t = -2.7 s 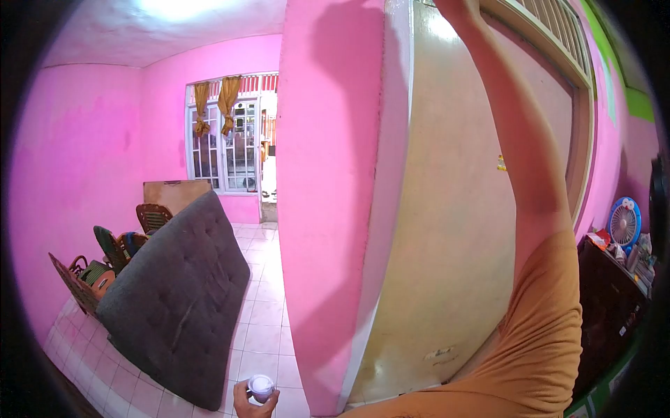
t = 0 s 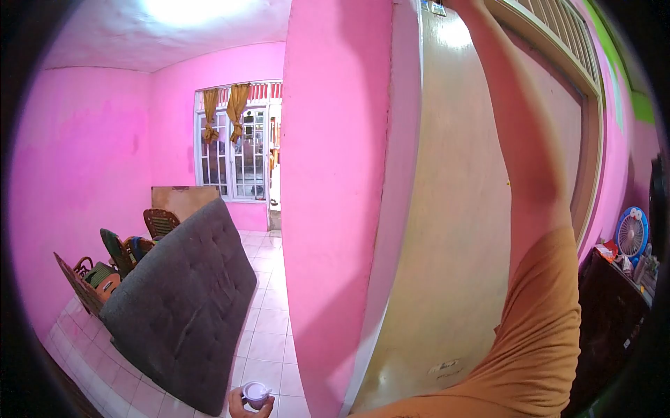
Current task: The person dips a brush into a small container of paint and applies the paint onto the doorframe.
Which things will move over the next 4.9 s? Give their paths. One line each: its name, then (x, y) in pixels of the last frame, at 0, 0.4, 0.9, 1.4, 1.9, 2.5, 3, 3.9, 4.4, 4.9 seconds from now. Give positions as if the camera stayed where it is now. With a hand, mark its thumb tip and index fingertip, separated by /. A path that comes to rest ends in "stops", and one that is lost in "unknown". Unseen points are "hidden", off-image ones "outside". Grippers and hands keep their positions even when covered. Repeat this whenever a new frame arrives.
small paint container: (255, 395) (258, 398) (264, 407) (275, 416) outside outside outside outside (436, 416) (438, 413)
pink paintbrush: hidden hidden hidden (473, 182) (453, 321) (479, 370) (487, 378) (456, 360) (451, 348) (447, 341)
left hand: (270, 400)/(246, 388) (272, 402)/(250, 391) (278, 412)/(257, 399) outside/(269, 411) outside/(299, 417) outside outside (442, 417)/outside (445, 408)/(429, 414) (446, 406)/(431, 413)
right hand: outside outside outside/(453, 2) (502, 164)/(490, 168) (479, 313)/(467, 315) (491, 369)/(484, 368) (495, 378)/(491, 377) (466, 353)/(458, 356) (460, 340)/(453, 343) (460, 337)/(454, 340)

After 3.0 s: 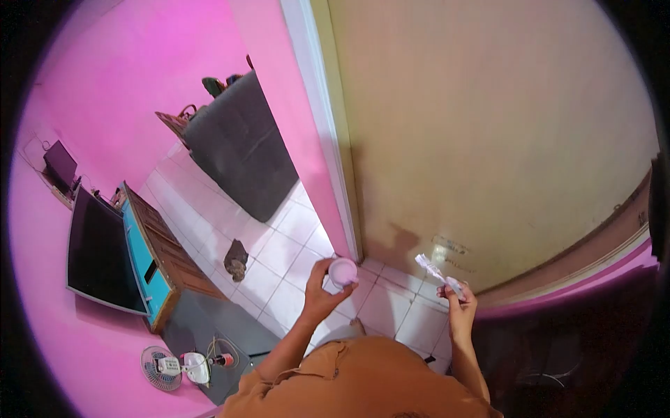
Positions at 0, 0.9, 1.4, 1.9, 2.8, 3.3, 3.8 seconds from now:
small paint container: (342, 274) (330, 257) (343, 256) (343, 254) (338, 253) (333, 254) (317, 250)
pink paintbrush: (441, 277) (397, 203) (403, 186) (399, 172) (411, 197) (406, 199) (402, 204)
left hand: (353, 285)/(337, 262) (348, 266)/(325, 250) (361, 258)/(337, 248) (360, 256)/(336, 246) (353, 259)/(328, 244) (348, 261)/(323, 246) (330, 257)/(309, 240)
right hand: (448, 287)/(446, 281) (414, 205)/(406, 202) (421, 184)/(413, 185) (420, 179)/(412, 179) (425, 210)/(424, 199) (420, 208)/(418, 199) (418, 210)/(414, 206)

